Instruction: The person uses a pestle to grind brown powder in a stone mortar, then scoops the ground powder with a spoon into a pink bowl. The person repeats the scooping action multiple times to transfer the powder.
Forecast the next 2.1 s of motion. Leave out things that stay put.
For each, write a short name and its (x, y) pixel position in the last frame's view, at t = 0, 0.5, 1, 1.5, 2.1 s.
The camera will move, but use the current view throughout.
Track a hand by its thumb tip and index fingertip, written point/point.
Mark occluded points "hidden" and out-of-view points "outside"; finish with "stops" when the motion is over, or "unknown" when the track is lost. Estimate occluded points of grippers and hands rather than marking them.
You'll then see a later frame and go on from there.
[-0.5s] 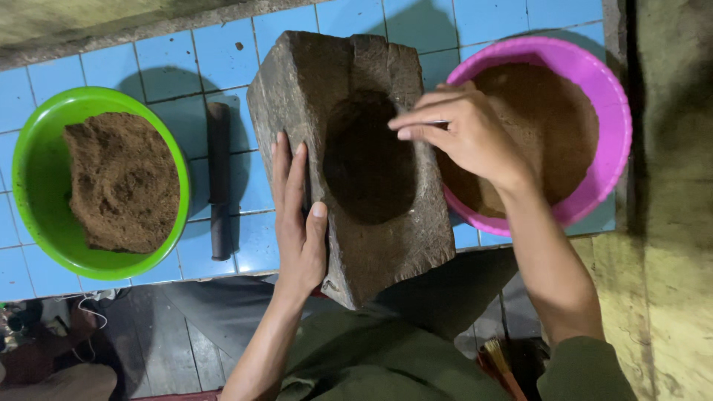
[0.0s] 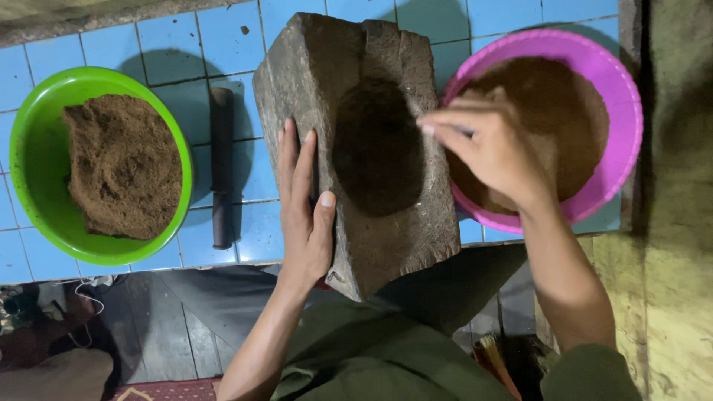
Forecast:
metal spoon: (429, 120) (415, 153) (488, 167) (604, 137) (464, 156)
right hand: (426, 128)/(417, 127) (425, 157)/(418, 152) (534, 166)/(520, 151) (634, 159)/(631, 144) (472, 152)/(466, 153)

